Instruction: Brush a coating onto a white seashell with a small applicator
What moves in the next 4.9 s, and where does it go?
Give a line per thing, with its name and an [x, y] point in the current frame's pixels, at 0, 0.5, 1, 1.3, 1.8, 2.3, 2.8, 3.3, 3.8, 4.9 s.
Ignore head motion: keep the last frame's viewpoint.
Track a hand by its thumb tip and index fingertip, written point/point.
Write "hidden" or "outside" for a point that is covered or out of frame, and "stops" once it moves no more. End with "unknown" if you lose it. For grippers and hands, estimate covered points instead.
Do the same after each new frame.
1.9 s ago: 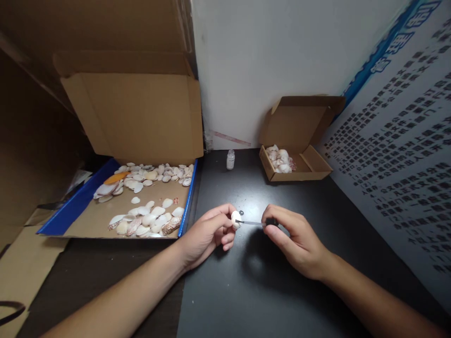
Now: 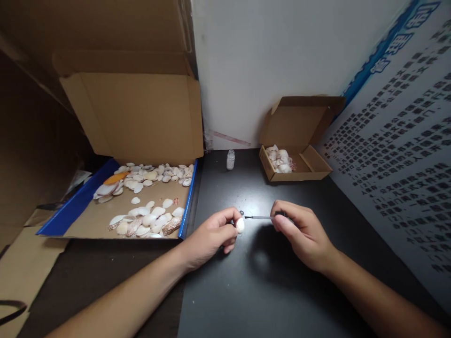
left hand: [245, 230]/[238, 228] [244, 231]/[238, 229] [243, 231]/[238, 229] [240, 231]/[238, 228] [235, 226]/[235, 224] stops
right hand: [269, 217]/[279, 233] [268, 219]/[277, 234] [268, 219]/[277, 234] [267, 221]/[276, 234] [265, 221]/[273, 234] [266, 218]/[274, 232] [266, 218]/[270, 230] [266, 217]/[275, 232] [263, 220]/[270, 232] [261, 221]/[272, 234]

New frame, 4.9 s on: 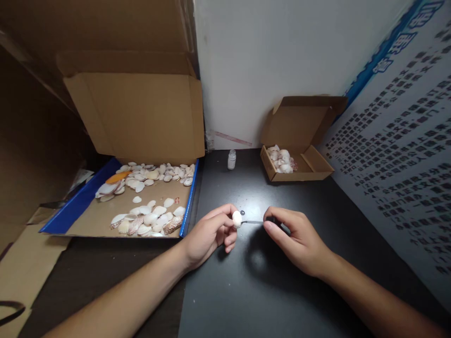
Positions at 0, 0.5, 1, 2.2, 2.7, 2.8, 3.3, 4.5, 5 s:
thin applicator brush with black cap: [263, 222] [265, 215] [260, 221] [266, 216] [263, 218] [267, 213] [264, 217] [265, 217] [263, 224]
left hand: [236, 225]/[236, 223] [238, 222]/[236, 221] [239, 219]/[236, 219] [240, 221]/[236, 219] [242, 221]/[236, 220] [241, 221]/[236, 220] [241, 223]/[237, 221] [246, 227]/[239, 225] [246, 228]/[239, 226]
right hand: [262, 221]/[273, 234] [265, 216]/[273, 231] [264, 222]/[270, 234] [267, 217]/[275, 232] [269, 214]/[277, 232] [267, 215]/[277, 230] [271, 219]/[277, 235] [266, 222]/[275, 234] [269, 225]/[275, 237]

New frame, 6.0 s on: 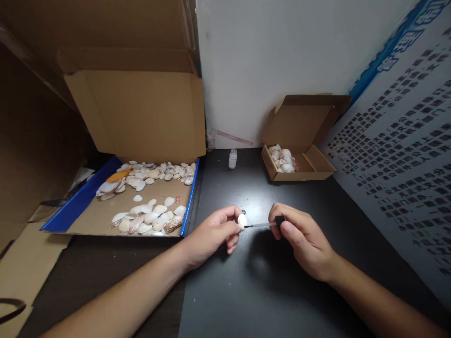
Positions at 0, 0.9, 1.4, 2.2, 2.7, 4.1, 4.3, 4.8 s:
thin applicator brush with black cap: [266, 224] [269, 218] [268, 217] [267, 218] [265, 219] [267, 217] [264, 218] [269, 213]

